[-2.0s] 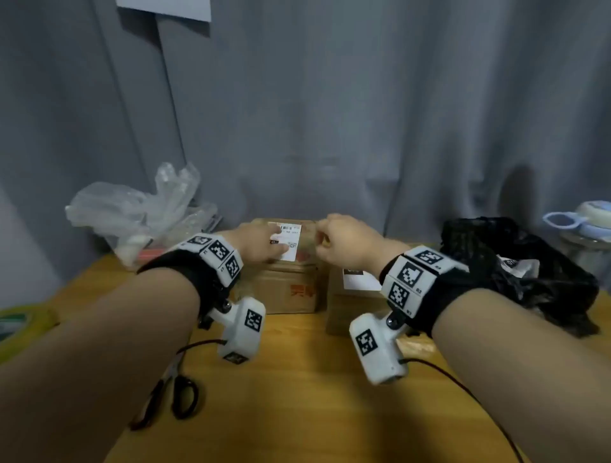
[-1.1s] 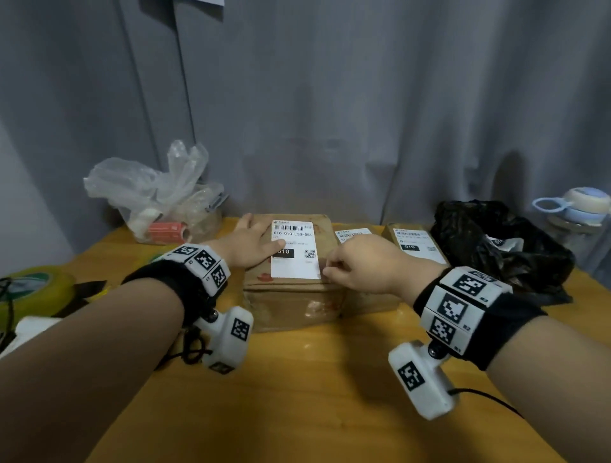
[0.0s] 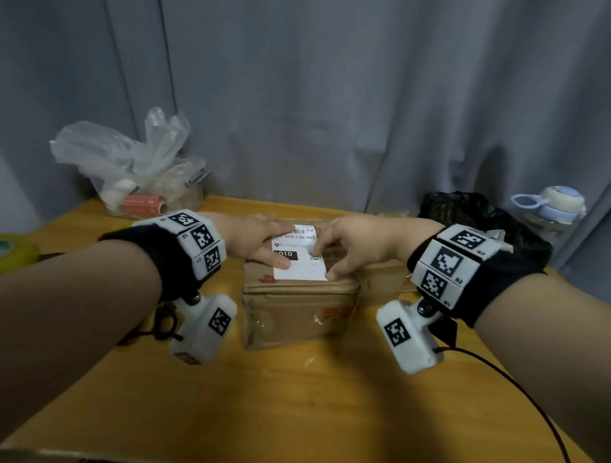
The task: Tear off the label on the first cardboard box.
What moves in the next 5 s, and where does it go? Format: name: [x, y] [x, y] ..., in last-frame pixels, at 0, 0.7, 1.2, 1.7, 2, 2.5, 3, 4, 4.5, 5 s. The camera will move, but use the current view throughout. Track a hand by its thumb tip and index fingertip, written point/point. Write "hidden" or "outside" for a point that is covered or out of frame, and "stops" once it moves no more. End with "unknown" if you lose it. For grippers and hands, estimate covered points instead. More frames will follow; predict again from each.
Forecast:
left hand: [290, 264]/[291, 223] [310, 273]/[302, 231] [312, 262]/[304, 231] [311, 262]/[303, 232] [313, 263]/[303, 233] [313, 262]/[303, 233] [312, 264]/[303, 232] [299, 261]/[298, 245] [300, 249]/[298, 249] [307, 268]/[297, 245]
right hand: [325, 279]/[310, 255] [323, 269]/[327, 271] [318, 269]/[334, 267] [316, 259]/[330, 261] [320, 273]/[329, 266] [313, 261]/[334, 260] [317, 268]/[337, 262] [313, 269]/[316, 267] [310, 252]/[314, 251] [311, 245]/[315, 251]

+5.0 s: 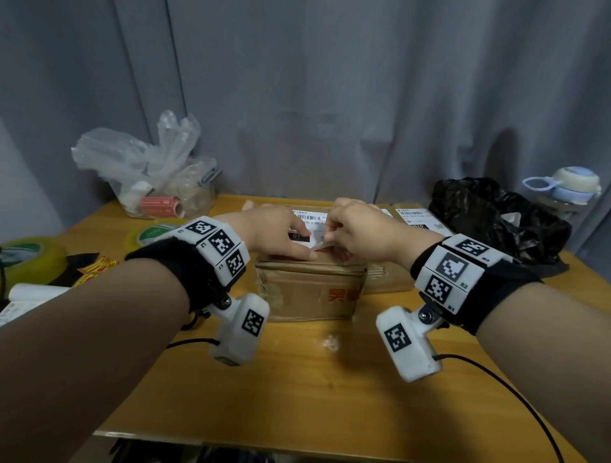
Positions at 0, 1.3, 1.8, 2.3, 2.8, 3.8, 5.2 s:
white shipping label: [310, 228] [298, 228] [302, 225] [308, 228] [310, 224] [312, 221] [312, 212]
left hand: [321, 255]/[309, 236] [296, 259]/[294, 228] [297, 258]/[294, 223] [287, 247]/[292, 231] [290, 227]/[295, 219] [287, 239]/[297, 222] [296, 241]/[288, 216]
right hand: [323, 234]/[327, 239] [296, 240]/[303, 237] [305, 237]/[311, 237] [311, 236]/[319, 235] [314, 212]/[316, 214] [317, 204]/[321, 207] [317, 189]/[319, 190]

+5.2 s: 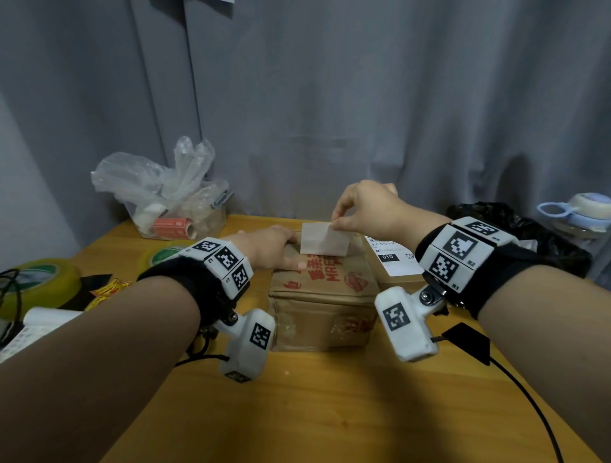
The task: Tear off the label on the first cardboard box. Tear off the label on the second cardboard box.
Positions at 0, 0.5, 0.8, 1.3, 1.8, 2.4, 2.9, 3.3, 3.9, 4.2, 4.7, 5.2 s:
white shipping label: [325, 240] [323, 234] [320, 228] [324, 219] [335, 199] [427, 275] [394, 392] [376, 384] [358, 388] [349, 409] stops
left hand: [309, 269]/[300, 242] [306, 268]/[300, 247] [305, 265]/[297, 245] [312, 265]/[294, 243] [310, 259]/[298, 240] [331, 265]/[319, 248] [321, 280]/[312, 270] [315, 280]/[309, 273] [314, 280]/[309, 274] [312, 272]/[306, 268] [306, 269]/[299, 249] [308, 260]/[300, 246]
right hand: [331, 217]/[332, 218] [326, 212]/[328, 213] [324, 199]/[323, 202] [329, 190]/[329, 196] [351, 169]/[358, 177] [457, 242]/[450, 239] [389, 395]/[388, 384] [369, 370]/[370, 364] [343, 354]/[328, 341] [326, 319]/[337, 339] [324, 267]/[324, 261] [319, 276]/[319, 277]

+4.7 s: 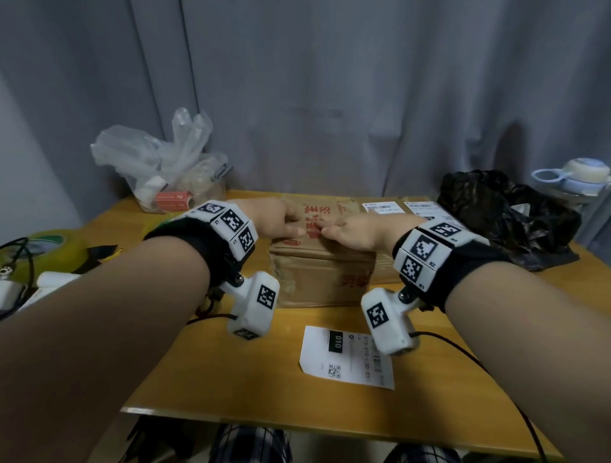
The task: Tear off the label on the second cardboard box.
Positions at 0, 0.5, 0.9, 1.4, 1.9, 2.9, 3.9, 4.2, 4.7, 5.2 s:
cardboard box with red print: [321, 255] [326, 256] [315, 258] [319, 258] [321, 258] [321, 256] [304, 222] [296, 214] stops
left hand: [305, 230]/[298, 213] [307, 223]/[299, 212] [304, 221]/[301, 206] [299, 216]/[297, 204] [301, 216]/[297, 202] [329, 241]/[305, 209] [329, 222]/[318, 223] [347, 287]/[340, 280] [352, 300]/[344, 295] [343, 336]/[338, 313]
right hand: [322, 227]/[323, 225] [318, 235]/[318, 239] [310, 209]/[316, 223] [309, 211]/[309, 215] [323, 238]/[305, 225] [331, 218]/[328, 215] [342, 214]/[338, 211] [361, 290]/[363, 282] [368, 360]/[380, 341] [375, 348]/[388, 338]

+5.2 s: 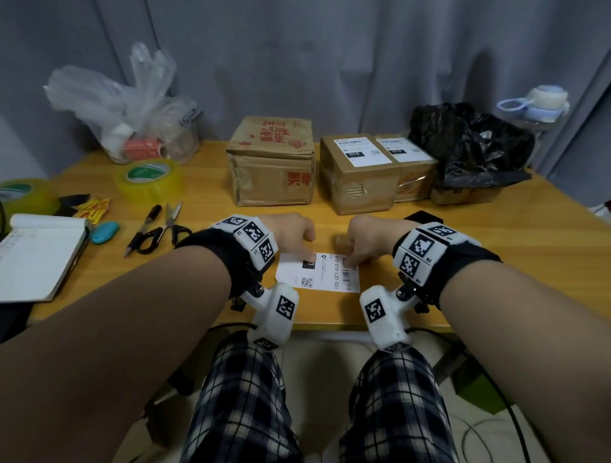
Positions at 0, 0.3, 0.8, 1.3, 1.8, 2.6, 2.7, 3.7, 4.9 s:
white shipping label: [319, 271] [318, 271] [323, 242] [368, 141] [459, 77] hidden hidden hidden hidden
small plain cardboard box: [360, 174] [360, 174] [360, 174] [360, 174] [360, 174] [360, 174] [360, 174] [363, 187] [359, 185]
left hand: [315, 256]/[311, 239] [300, 260]/[298, 244] [329, 211]/[323, 212] [355, 129]/[356, 124] [396, 92]/[396, 92] [386, 116]/[381, 121] [386, 115]/[381, 121] [373, 174]/[353, 164] [371, 172]/[352, 160]
right hand: [345, 264]/[357, 256] [344, 264]/[345, 255] [332, 233]/[335, 230] [371, 114]/[373, 114] [464, 50]/[453, 81] [470, 113]/[475, 122] [478, 101]/[479, 116] [384, 174]/[372, 169] [380, 166]/[372, 163]

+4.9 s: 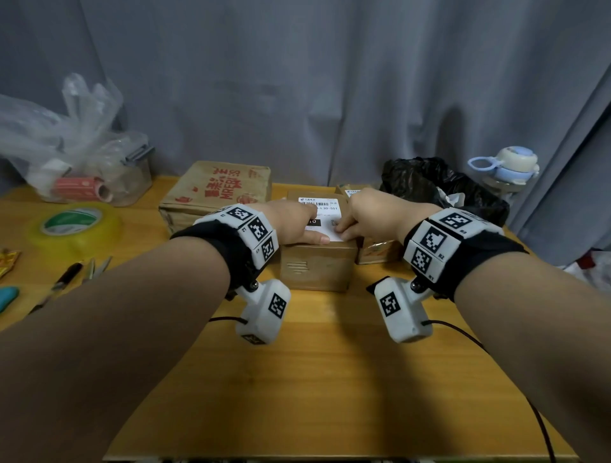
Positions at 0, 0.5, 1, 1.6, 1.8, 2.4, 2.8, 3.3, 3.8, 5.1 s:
left hand: [329, 239]/[311, 219] [328, 239]/[312, 217] [327, 239]/[313, 215] [321, 237]/[295, 229] [320, 237]/[299, 229] [321, 235]/[306, 221] [322, 235]/[302, 225] [320, 234]/[305, 223] [307, 238]/[304, 216] [316, 235]/[292, 226]
right hand: [340, 233]/[332, 226] [340, 235]/[337, 233] [340, 227]/[340, 236] [340, 229]/[338, 236] [338, 225]/[341, 234] [342, 232]/[340, 235] [338, 220]/[339, 223] [327, 234]/[321, 226] [333, 226]/[327, 231] [336, 221]/[338, 227]

